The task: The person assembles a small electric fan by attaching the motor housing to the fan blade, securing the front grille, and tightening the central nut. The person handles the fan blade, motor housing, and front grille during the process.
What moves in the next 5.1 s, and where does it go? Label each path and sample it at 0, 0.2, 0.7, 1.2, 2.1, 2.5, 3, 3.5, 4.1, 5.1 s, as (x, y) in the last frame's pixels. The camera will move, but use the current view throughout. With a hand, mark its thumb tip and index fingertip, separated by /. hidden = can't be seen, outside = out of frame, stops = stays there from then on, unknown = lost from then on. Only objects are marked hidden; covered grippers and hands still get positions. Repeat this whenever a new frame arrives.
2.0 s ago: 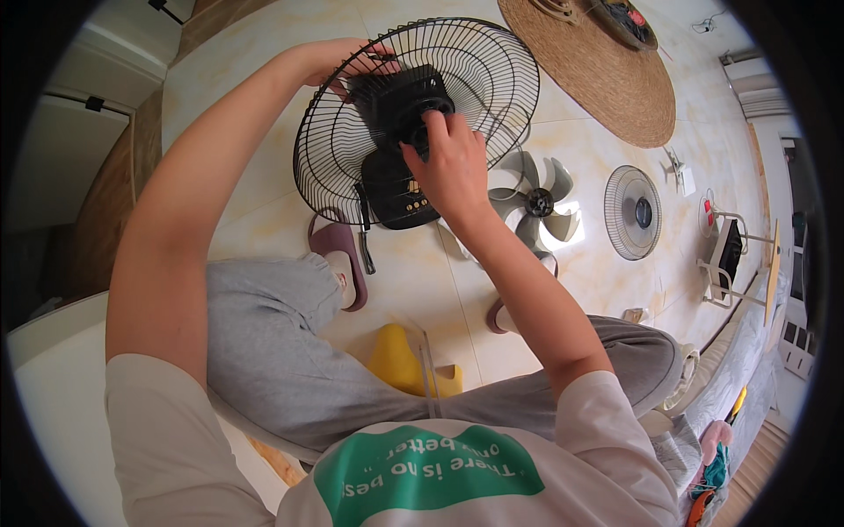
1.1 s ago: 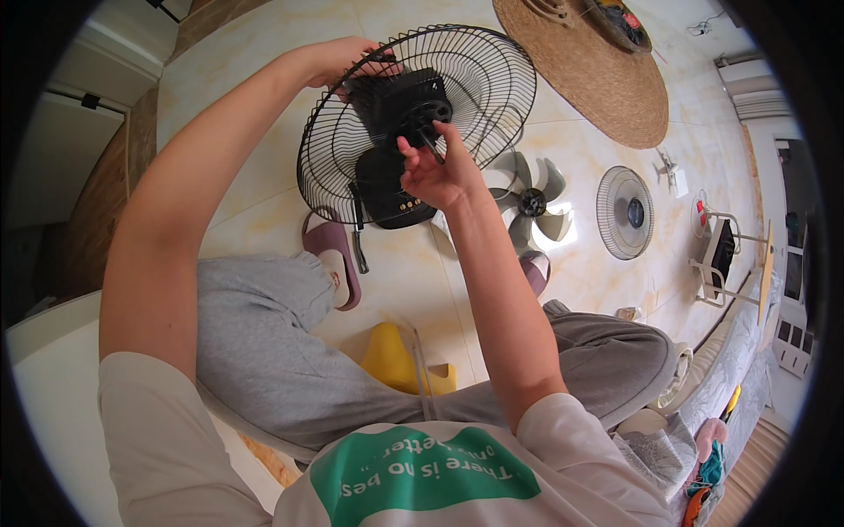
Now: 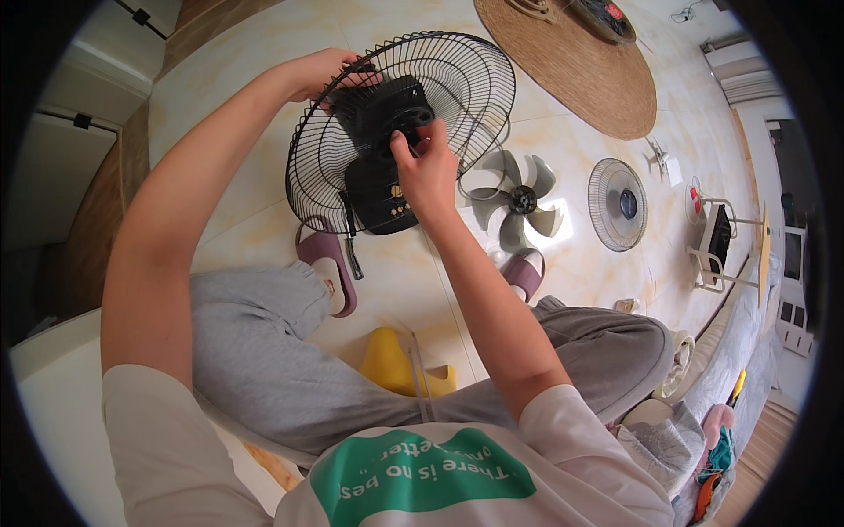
translucent gray fan blade: (522, 199) (522, 199) (522, 199) (522, 199) (522, 199) (522, 199) (520, 203) (544, 208) (445, 255) (451, 254)
left hand: (381, 77)/(375, 78) (370, 70)/(373, 80) (346, 52)/(353, 64) (395, 254)/(398, 161) (414, 301)/(437, 284) (489, 302)/(518, 263) unknown
right hand: (396, 135)/(419, 137) (399, 130)/(416, 139) (463, 143)/(472, 138) (507, 234)/(508, 231) (512, 232)/(500, 229) (510, 211)/(514, 210) (517, 213)/(519, 214) (539, 210)/(537, 212) (467, 315)/(476, 306) (506, 282)/(536, 234)

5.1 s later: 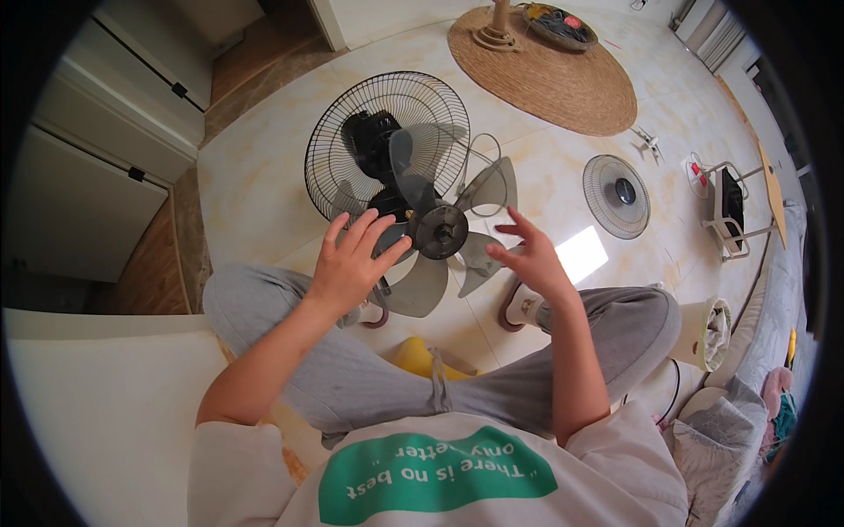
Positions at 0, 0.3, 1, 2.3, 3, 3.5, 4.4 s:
translucent gray fan blade: (439, 231) (441, 242) (403, 170) (420, 181) (411, 172) (409, 170) (405, 168)
left hand: (380, 257)/(403, 241) (382, 251)/(401, 230) (326, 190)/(281, 165) (311, 181)/(307, 146) stops
right hand: (490, 247)/(513, 211) (459, 248)/(467, 252) (419, 180)/(422, 179) (433, 190)/(431, 188) (425, 179)/(427, 181) (419, 182)/(418, 187) (387, 189)/(423, 148)

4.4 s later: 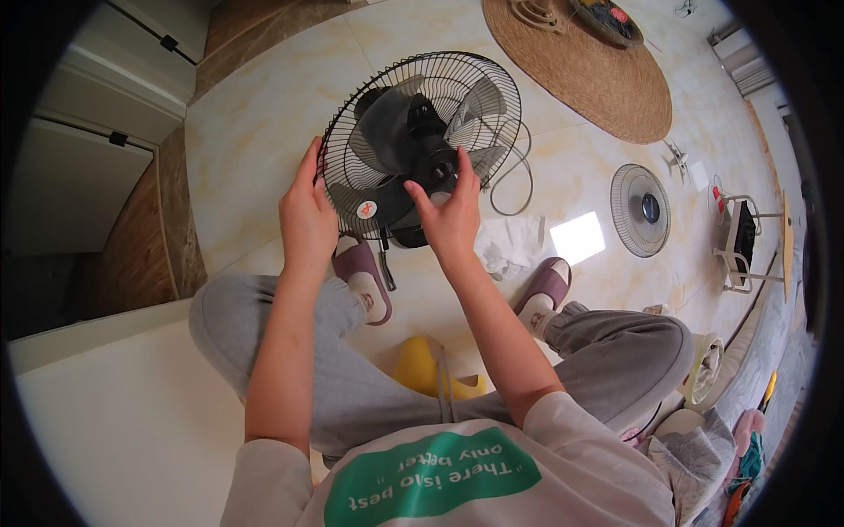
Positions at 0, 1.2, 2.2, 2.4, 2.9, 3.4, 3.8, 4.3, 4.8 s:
black fan body with rear wire grille: (411, 134) (423, 162) (480, 156) (493, 157) (499, 159) (493, 161) (486, 160) (461, 157) (455, 157)
translucent gray fan blade: (437, 167) (453, 201) (493, 160) (505, 160) (508, 156) (502, 159) (507, 161) (480, 155) (482, 156)
left hand: (316, 181)/(314, 137) (329, 242)/(334, 193) (397, 175)/(427, 108) (396, 172)/(428, 113) (400, 171)/(433, 111) (396, 169)/(431, 109) (395, 170)/(429, 110) (388, 171)/(423, 110) (388, 170)/(425, 110)
right hand: (411, 190)/(464, 147) (426, 228)/(472, 193) (499, 185)/(506, 173) (513, 186)/(515, 178) (521, 161)/(509, 170) (512, 168)/(504, 165) (523, 146)/(503, 171) (496, 195)/(498, 132) (503, 128)/(490, 198)

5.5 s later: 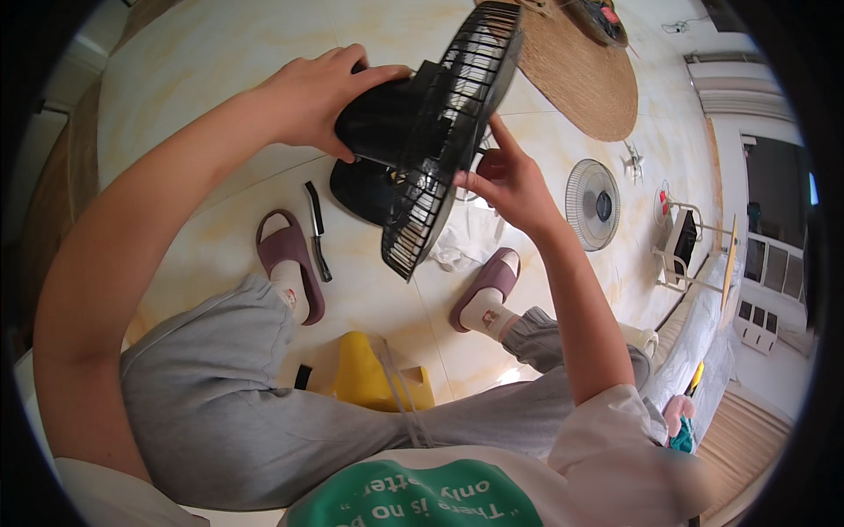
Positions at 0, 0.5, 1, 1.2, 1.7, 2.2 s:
black fan body with rear wire grille: (411, 132) (385, 121) (373, 115) stops
white blade cap nut: (508, 192) (513, 186) (471, 153) (467, 148) (473, 147) (473, 152)
left hand: (341, 146)/(404, 70) (331, 149)/(379, 73) (321, 142)/(369, 75) (321, 141)/(370, 75) (313, 141)/(363, 79) (321, 148)/(375, 70)
right hand: (456, 180)/(492, 105) (531, 173)/(512, 156) (472, 154)/(481, 133) (459, 156)/(482, 133) (470, 153)/(491, 134) (466, 167)/(478, 146)

